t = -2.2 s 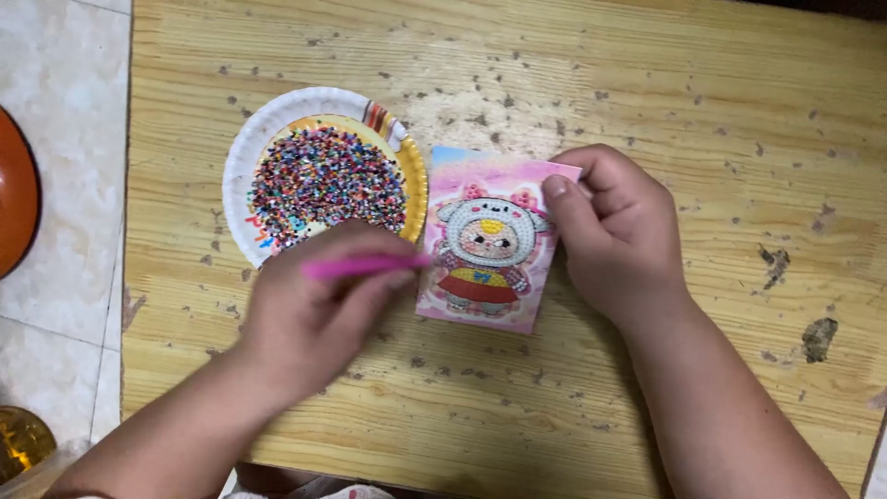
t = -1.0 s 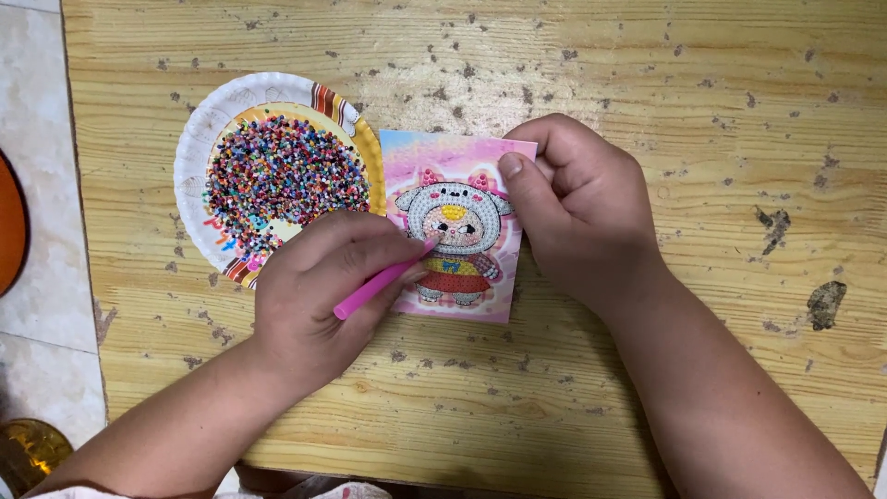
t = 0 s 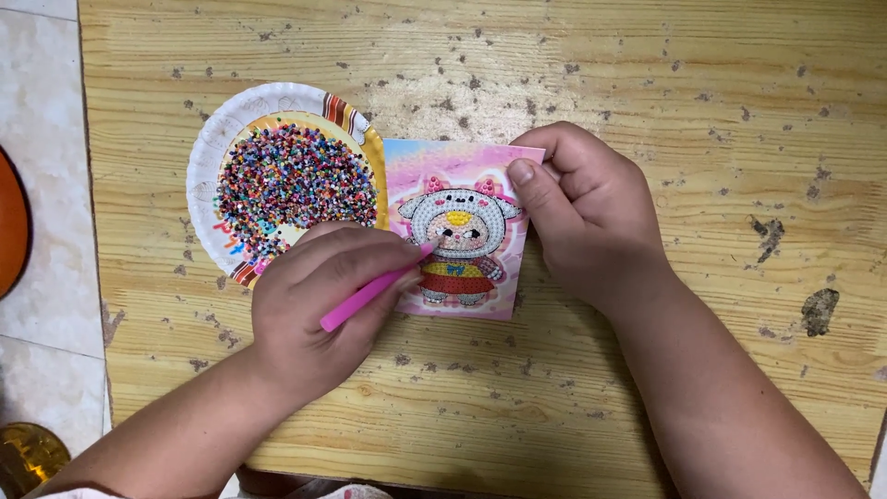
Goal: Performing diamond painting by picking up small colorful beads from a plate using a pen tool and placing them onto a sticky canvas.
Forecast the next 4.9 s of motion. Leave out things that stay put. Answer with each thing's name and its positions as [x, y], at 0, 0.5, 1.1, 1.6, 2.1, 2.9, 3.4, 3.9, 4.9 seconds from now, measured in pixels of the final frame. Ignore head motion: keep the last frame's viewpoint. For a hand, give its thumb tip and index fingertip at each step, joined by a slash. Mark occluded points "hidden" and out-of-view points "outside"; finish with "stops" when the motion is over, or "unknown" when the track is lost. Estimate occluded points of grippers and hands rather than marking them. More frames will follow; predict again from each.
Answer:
pink diamond painting pen: [377, 287] [387, 284] [387, 285] [391, 290] [397, 294] [397, 290] [400, 299] [398, 299] [418, 340]
left hand: [413, 279]/[418, 251] [421, 279]/[425, 256] [421, 276]/[429, 254] [426, 279]/[430, 257] [427, 285]/[438, 261] [426, 283]/[436, 262] [429, 290]/[440, 269] [430, 289]/[441, 265] [439, 332]/[451, 319]

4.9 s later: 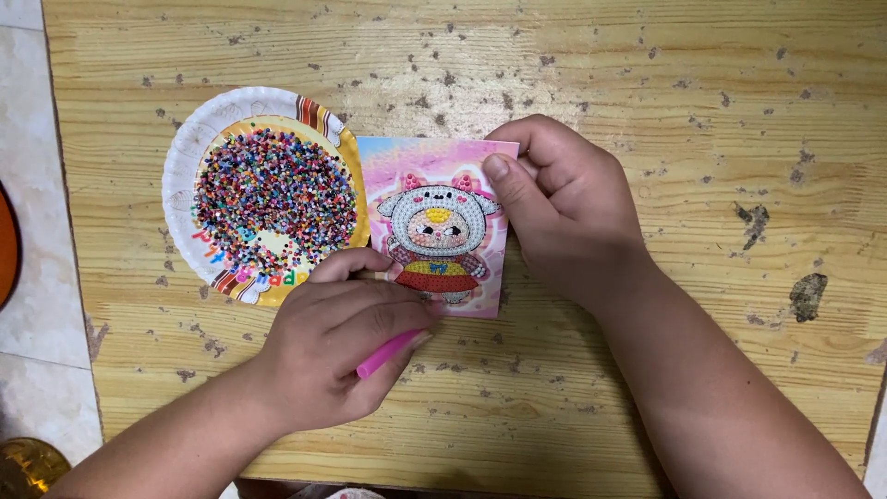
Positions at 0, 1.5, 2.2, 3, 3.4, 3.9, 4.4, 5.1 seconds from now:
pink diamond painting pen: [399, 344] [394, 343] [120, 186] [237, 209] [220, 204] [247, 216] [203, 198] [153, 181]
pink cartoon canvas card: [435, 227] [435, 227] [444, 230] [448, 229] [448, 227] stops
left hand: [420, 335]/[432, 321] [419, 331]/[431, 320] [174, 180]/[177, 180] [278, 220]/[275, 216] [260, 215]/[258, 214] [291, 230]/[285, 223] [240, 204]/[263, 192] [196, 187]/[200, 192]
right hand: [489, 162]/[481, 169] [490, 163]/[479, 166] [502, 165]/[497, 171] [507, 165]/[503, 168] [508, 163]/[503, 166] [507, 163]/[503, 166] [510, 162]/[506, 165] [515, 161]/[511, 167]

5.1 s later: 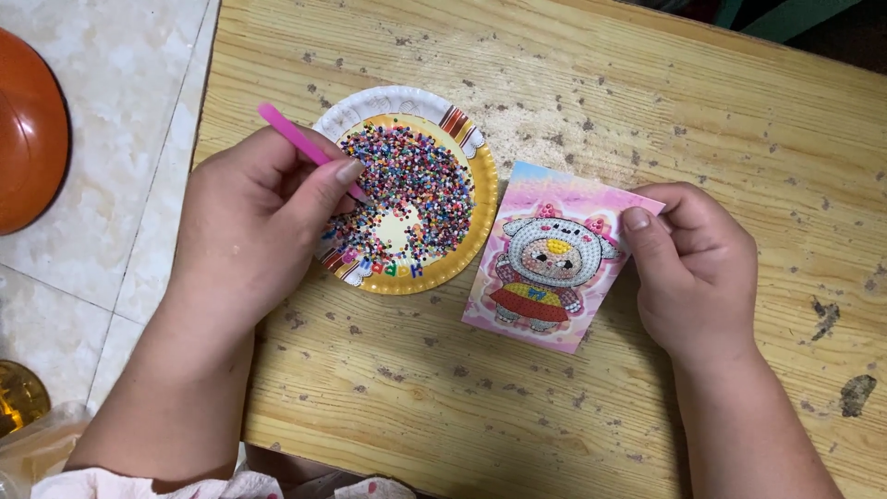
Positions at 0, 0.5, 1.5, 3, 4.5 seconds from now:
pink diamond painting pen: [313, 152] [328, 160] [328, 160] [508, 300] [508, 285]
left hand: [348, 167]/[348, 172] [364, 175]/[380, 171] [363, 175]/[360, 180] [544, 301]/[544, 278] [551, 289]/[545, 269]
right hand: [631, 211]/[625, 216] [632, 211]/[623, 217] [631, 209]/[623, 213] [616, 216]/[605, 226] [614, 217]/[601, 223]

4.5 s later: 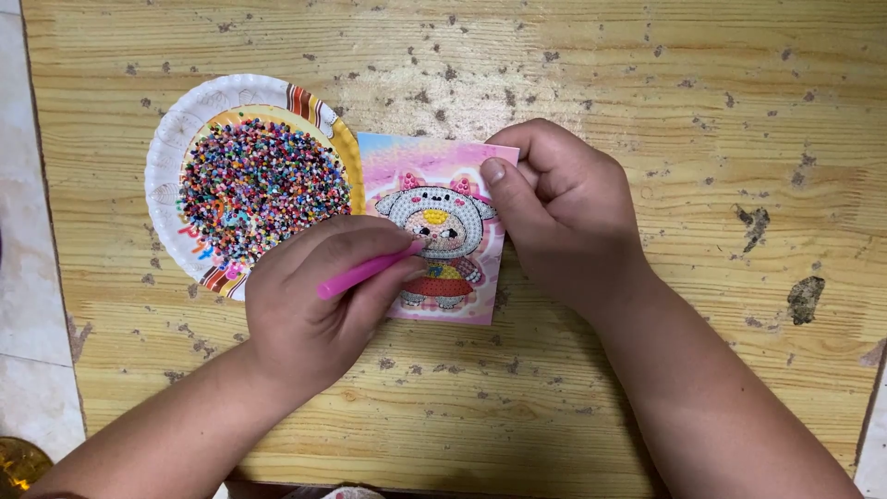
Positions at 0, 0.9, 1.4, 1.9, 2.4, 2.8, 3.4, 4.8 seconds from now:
pink diamond painting pen: [370, 269] [376, 275] [370, 266] [369, 267] [367, 262] [368, 260] [331, 261] [375, 258]
left hand: [420, 263]/[408, 243] [422, 266]/[413, 249] [416, 256]/[410, 246] [415, 258]/[410, 248] [412, 250]/[406, 248] [410, 247]/[407, 245] [382, 251]/[384, 246] [395, 252]/[366, 261]

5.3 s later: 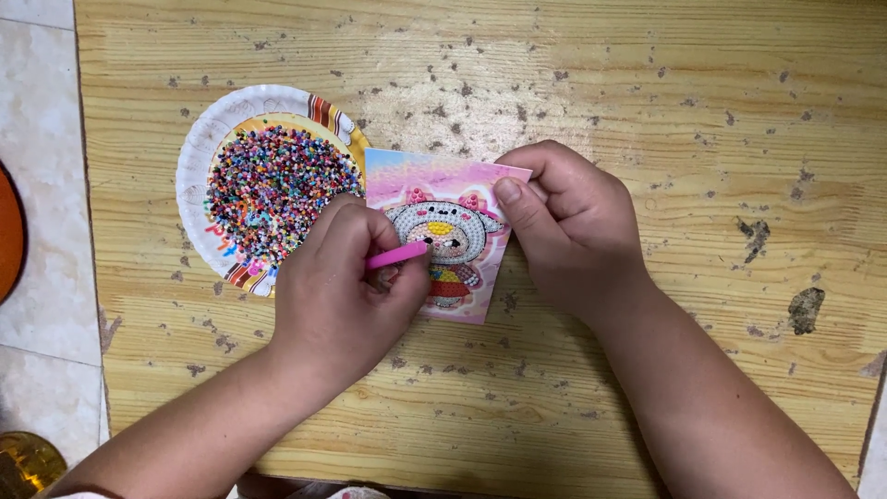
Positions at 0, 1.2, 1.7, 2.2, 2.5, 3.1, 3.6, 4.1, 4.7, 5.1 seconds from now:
pink diamond painting pen: [391, 258] [225, 233] [119, 203] [174, 206] [186, 206] [202, 224] [377, 319] [383, 310] [363, 311] [118, 159]
pink cartoon canvas card: [438, 237] [448, 249] [459, 260] [465, 259] [467, 256] [461, 255] [445, 252] [443, 252] [444, 251] [452, 250]
left hand: [410, 256]/[384, 259] [255, 206]/[288, 205] [166, 192]/[169, 189] [204, 210]/[216, 215] [215, 211]/[223, 210] [257, 228]/[265, 220] [404, 307]/[418, 285] [408, 297]/[418, 282] [398, 303]/[406, 278] [169, 163]/[173, 160]
right hand: [501, 184]/[493, 190] [508, 189]/[497, 193] [513, 195]/[504, 194] [524, 191]/[517, 193] [525, 190]/[520, 192] [516, 186]/[512, 188] [498, 187]/[490, 195] [494, 187]/[486, 195] [495, 186]/[486, 194] [509, 185]/[502, 189]

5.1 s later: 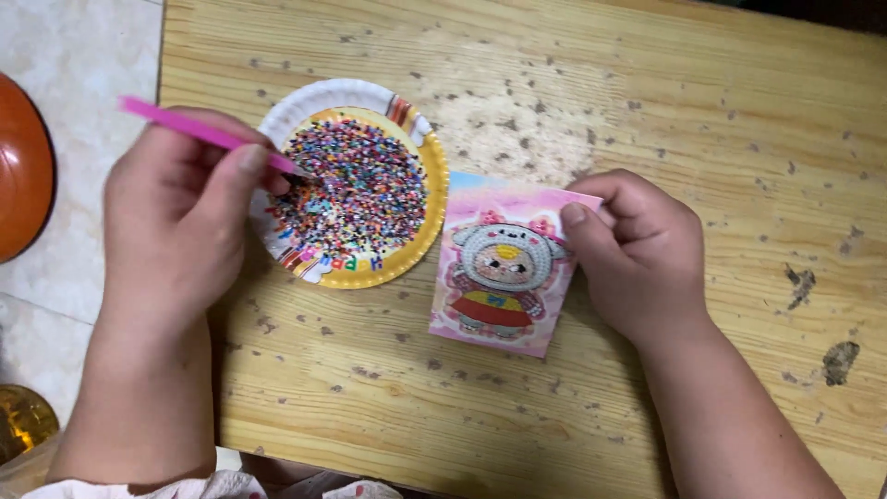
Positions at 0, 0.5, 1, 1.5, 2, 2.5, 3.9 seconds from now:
pink diamond painting pen: [212, 137] [266, 165] [267, 165] [454, 311] [467, 294] [468, 290] [327, 205]
left hand: [256, 146]/[261, 145] [304, 191]/[300, 183] [308, 190]/[303, 179] [494, 309]/[501, 294] [510, 290]/[507, 277] [509, 283]/[506, 270] [353, 227]/[356, 255]

